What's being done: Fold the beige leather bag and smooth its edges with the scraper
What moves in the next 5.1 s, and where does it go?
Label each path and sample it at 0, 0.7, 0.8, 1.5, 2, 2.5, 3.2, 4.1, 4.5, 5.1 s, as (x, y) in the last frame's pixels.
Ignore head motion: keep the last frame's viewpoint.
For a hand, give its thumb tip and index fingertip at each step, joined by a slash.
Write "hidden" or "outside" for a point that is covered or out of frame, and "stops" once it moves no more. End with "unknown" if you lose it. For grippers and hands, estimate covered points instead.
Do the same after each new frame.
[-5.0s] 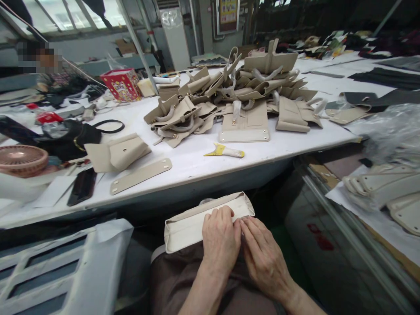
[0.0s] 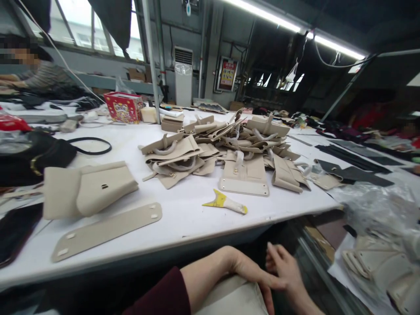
beige leather bag: (233, 299) outside outside outside outside outside outside outside outside outside
yellow scraper: (225, 203) (281, 233) (311, 282) outside outside outside hidden hidden hidden (249, 270)
left hand: (286, 288)/outside outside outside outside/(278, 311) outside/(277, 307) outside/(278, 301) (280, 300)/(271, 264) (247, 278)/(241, 296) (247, 279)/(241, 303) (252, 283)/(246, 295)
right hand: (262, 239)/(258, 250) (279, 237)/(273, 234) (304, 279)/(303, 286) outside outside outside unknown

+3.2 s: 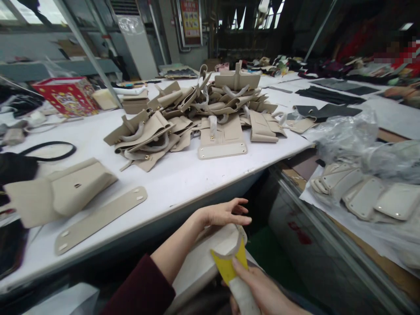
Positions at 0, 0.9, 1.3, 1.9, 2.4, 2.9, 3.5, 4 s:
yellow scraper: hidden hidden hidden (235, 214) (247, 215) (240, 211) (243, 219) (251, 228)
left hand: (248, 226)/(247, 205) (225, 219)/(223, 232) (225, 220)/(223, 236) (229, 222)/(228, 230) (233, 224)/(221, 205) (233, 222)/(226, 225) (231, 221)/(224, 233) (226, 216)/(222, 232)

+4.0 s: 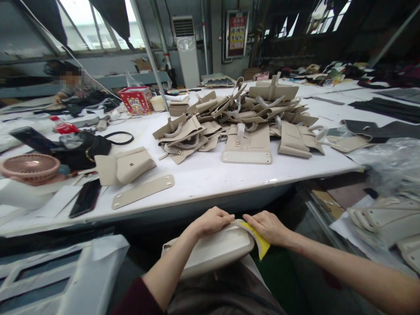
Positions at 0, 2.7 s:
yellow scraper: (259, 236) (165, 237)
right hand: (244, 215)/(255, 232) (144, 256)/(161, 241)

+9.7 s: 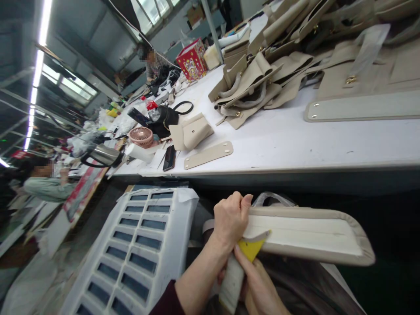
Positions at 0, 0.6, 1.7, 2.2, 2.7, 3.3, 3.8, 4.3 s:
beige leather bag: (299, 234) (291, 225) (279, 215) (280, 213) stops
yellow scraper: (241, 262) (323, 133) stops
beige oblong base panel: (209, 155) (209, 155) (209, 155) (207, 156) (202, 163) (270, 262) (280, 235) (284, 233)
left hand: (247, 196)/(244, 208) (232, 238)/(222, 205) (220, 220)/(230, 208) unknown
right hand: (233, 244)/(225, 261) (316, 148)/(315, 144) (248, 248)/(235, 212) (220, 154)/(220, 143) (211, 160)/(210, 160) (351, 264)/(343, 265) (364, 227)/(365, 246) (350, 220)/(364, 245)

